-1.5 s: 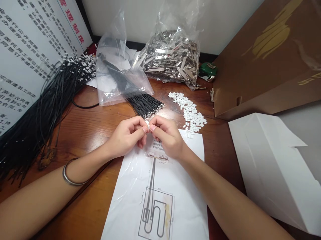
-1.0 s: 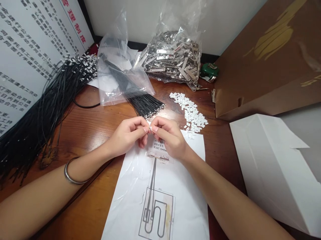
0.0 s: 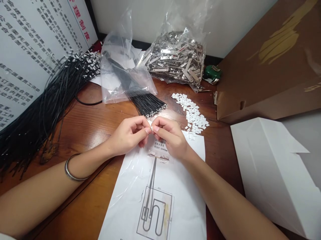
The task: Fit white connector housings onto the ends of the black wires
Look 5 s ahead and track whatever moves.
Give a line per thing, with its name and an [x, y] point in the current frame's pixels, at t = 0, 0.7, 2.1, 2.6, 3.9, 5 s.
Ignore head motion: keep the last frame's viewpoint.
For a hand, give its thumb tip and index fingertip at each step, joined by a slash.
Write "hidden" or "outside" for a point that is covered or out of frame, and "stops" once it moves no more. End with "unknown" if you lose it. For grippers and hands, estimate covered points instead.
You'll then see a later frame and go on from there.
thin black wire: [98, 173] [101, 170] [102, 169] [103, 169] [102, 165] [102, 166]
left hand: [154, 131]/[148, 135] [154, 127]/[149, 129] [157, 134]/[148, 134] [154, 134]/[147, 134] [155, 127]/[148, 127] [155, 127]/[149, 130]

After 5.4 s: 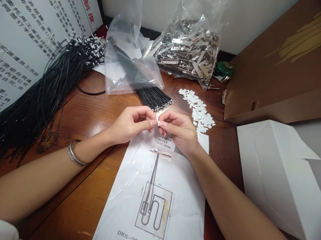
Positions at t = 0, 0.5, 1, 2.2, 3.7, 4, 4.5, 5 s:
left hand: [163, 123]/[154, 127] [162, 123]/[154, 126] [165, 121]/[153, 123] [162, 122]/[154, 125] [159, 125]/[152, 125] [159, 127]/[151, 126] [155, 127]/[151, 126] [156, 124]/[150, 124]

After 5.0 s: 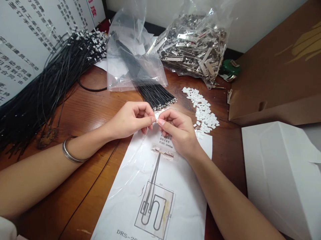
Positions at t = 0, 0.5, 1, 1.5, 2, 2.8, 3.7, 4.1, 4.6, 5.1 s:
left hand: [159, 123]/[152, 122] [157, 122]/[153, 123] [157, 122]/[153, 122] [157, 121]/[154, 122] [159, 122]/[155, 122] [156, 114]/[154, 116] [159, 118]/[154, 119] [156, 116]/[155, 119] stops
right hand: [157, 120]/[161, 125] [158, 120]/[160, 125] [158, 120]/[160, 125] [158, 119]/[160, 124] [158, 120]/[160, 124] [162, 111]/[162, 116] [160, 114]/[159, 119] stops

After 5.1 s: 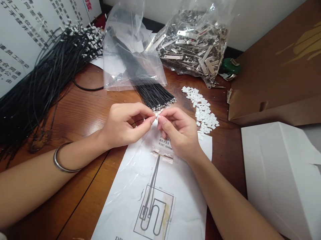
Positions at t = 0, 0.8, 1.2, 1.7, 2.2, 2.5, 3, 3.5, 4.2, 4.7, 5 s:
thin black wire: [103, 163] [103, 156] [107, 152] [110, 148] [109, 147] [108, 148] [108, 149] stops

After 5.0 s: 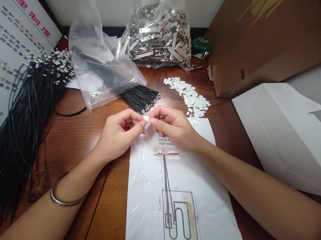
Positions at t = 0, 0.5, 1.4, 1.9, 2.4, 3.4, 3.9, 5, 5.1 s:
left hand: [148, 124]/[144, 127] [148, 124]/[145, 127] [147, 125]/[143, 129] [148, 125]/[146, 128] [149, 122]/[148, 124] [150, 123]/[149, 125] [151, 124]/[148, 126] [153, 120]/[146, 122] [153, 120]/[146, 122]

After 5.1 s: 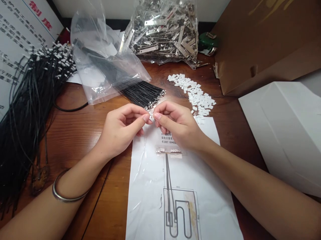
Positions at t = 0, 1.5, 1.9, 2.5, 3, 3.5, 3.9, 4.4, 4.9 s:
thin black wire: [108, 172] [108, 175] [108, 174] [107, 174] [109, 173] [106, 173] [107, 174] [116, 168] [116, 168]
left hand: [157, 117]/[149, 119] [151, 121]/[149, 122] [152, 120]/[151, 121] [151, 120]/[150, 122] [152, 122]/[149, 125] [152, 119]/[149, 120] [152, 120]/[150, 123] [154, 116]/[148, 118] [153, 117]/[149, 119]
right hand: [151, 114]/[154, 119] [152, 117]/[154, 122] [152, 118]/[153, 122] [152, 118]/[153, 123] [150, 120]/[153, 125] [152, 116]/[154, 121] [151, 119]/[153, 124] [151, 117]/[149, 118] [153, 117]/[146, 119]

